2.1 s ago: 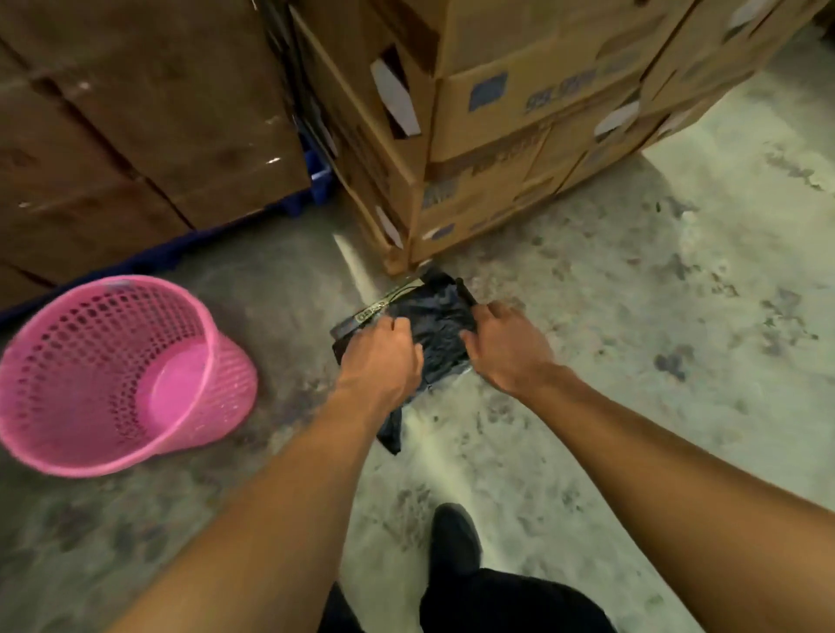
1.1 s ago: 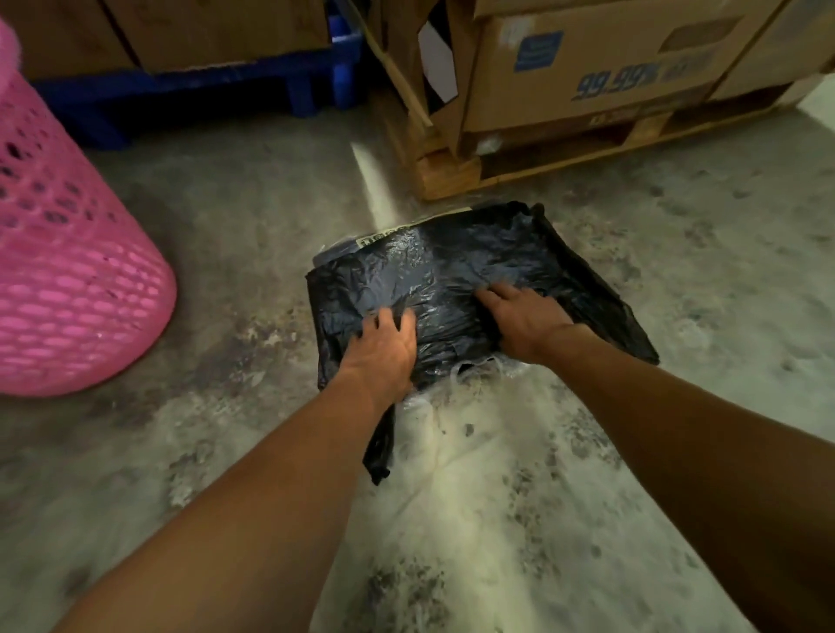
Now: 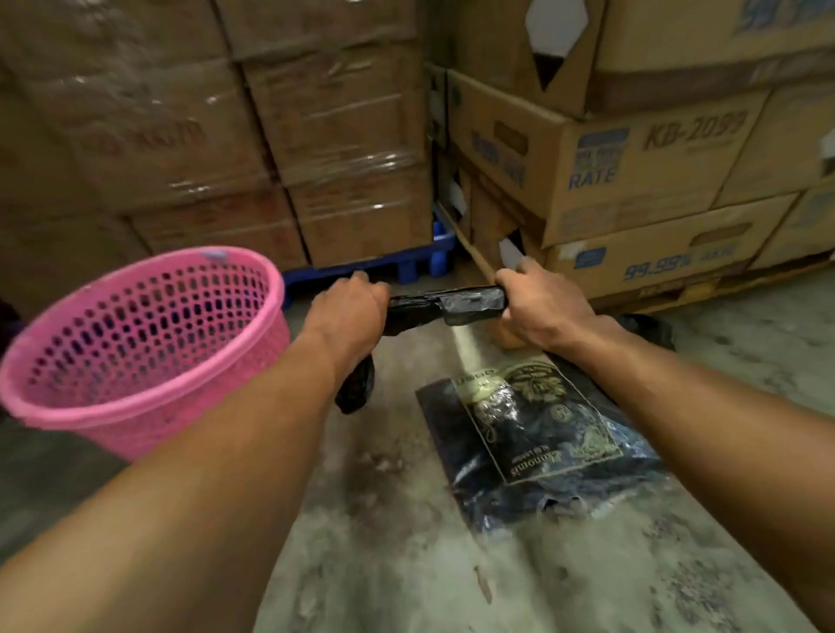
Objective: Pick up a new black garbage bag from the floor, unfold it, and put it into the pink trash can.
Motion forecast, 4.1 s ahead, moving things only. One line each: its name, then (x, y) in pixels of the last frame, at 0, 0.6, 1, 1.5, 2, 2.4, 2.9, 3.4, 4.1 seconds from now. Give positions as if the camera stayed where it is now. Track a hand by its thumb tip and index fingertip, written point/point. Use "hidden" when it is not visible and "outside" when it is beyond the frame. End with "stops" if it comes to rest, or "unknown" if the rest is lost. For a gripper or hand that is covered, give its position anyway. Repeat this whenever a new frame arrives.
black garbage bag: (441, 308) (231, 169) (199, 181) (196, 201) (139, 180) (121, 192) (191, 248) (214, 291) (221, 310)
left hand: (378, 313)/(382, 297) (54, 161)/(67, 135) (31, 180)/(49, 141) (39, 127)/(56, 162) (6, 112)/(29, 135) outside (6, 99)/(31, 113) (78, 230)/(84, 239) (109, 218)/(127, 238)
right hand: (496, 305)/(501, 293) (216, 133)/(212, 117) (96, 132)/(86, 118) (140, 129)/(130, 128) (94, 109)/(95, 104) (47, 182)/(23, 162) (152, 343)/(165, 346) (161, 351)/(151, 355) (146, 231)/(167, 222)

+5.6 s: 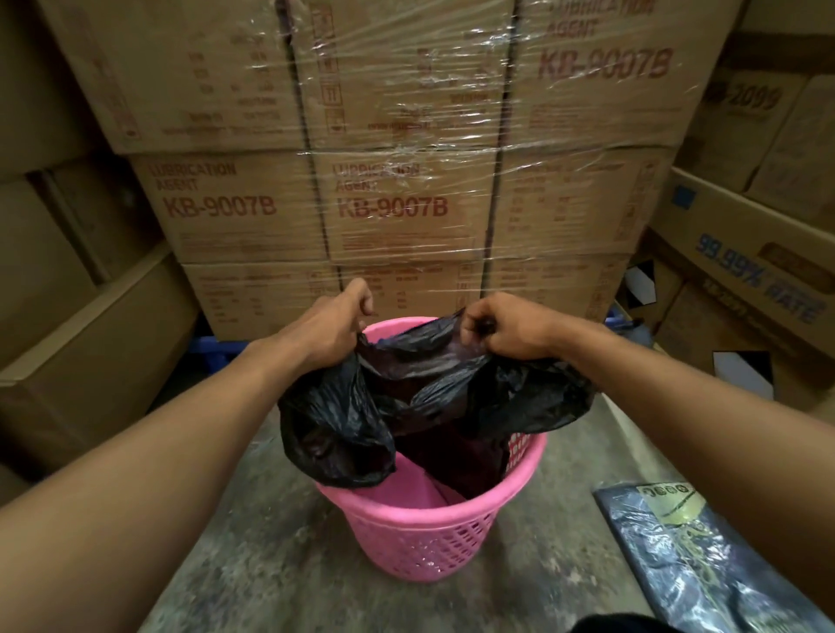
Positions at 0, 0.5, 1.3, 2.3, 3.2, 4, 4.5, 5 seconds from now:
black garbage bag: (431, 398) (425, 389) (421, 387) (418, 381) (408, 386) (415, 420) (417, 436) (419, 430)
left hand: (351, 328)/(367, 315) (351, 342)/(363, 322) (350, 320)/(352, 303) (362, 354)/(356, 348) (316, 282)/(310, 273) (360, 527)/(358, 479) (335, 526)/(345, 507) (325, 536)/(350, 516)
right hand: (485, 345)/(466, 346) (466, 339)/(451, 324) (469, 353)/(453, 321) (463, 353)/(478, 354) (447, 350)/(460, 326) (468, 513)/(465, 450) (494, 502)/(483, 497) (507, 519)/(496, 508)

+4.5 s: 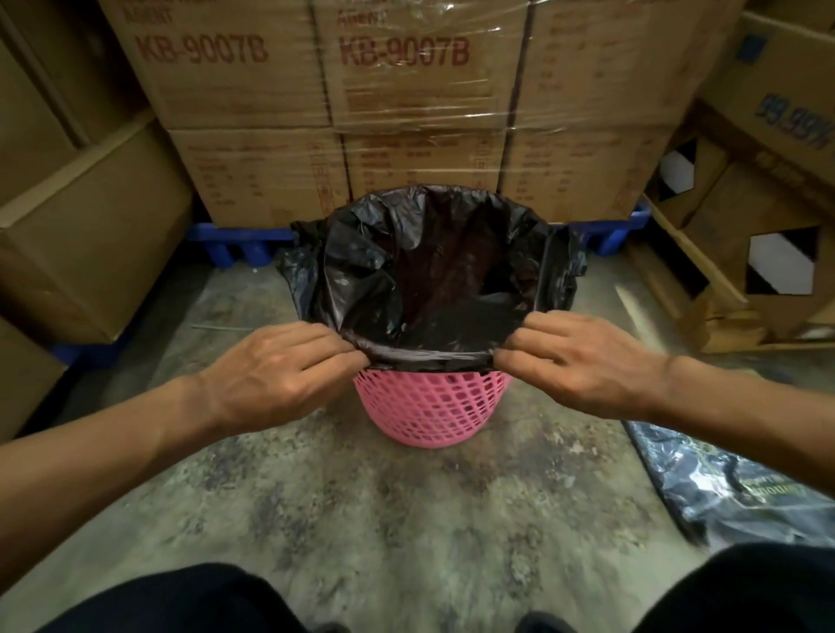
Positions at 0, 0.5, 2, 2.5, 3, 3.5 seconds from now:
black garbage bag: (433, 281) (435, 282) (436, 291) (436, 290) (436, 291) (437, 302)
left hand: (347, 368)/(357, 353) (337, 378)/(362, 366) (330, 311)/(335, 318) (384, 322)/(371, 309) (370, 333)/(357, 269) (367, 325)/(380, 247)
right hand: (514, 346)/(501, 344) (526, 366)/(511, 365) (553, 294)/(543, 298) (498, 315)/(508, 294) (502, 316)/(493, 269) (506, 316)/(468, 245)

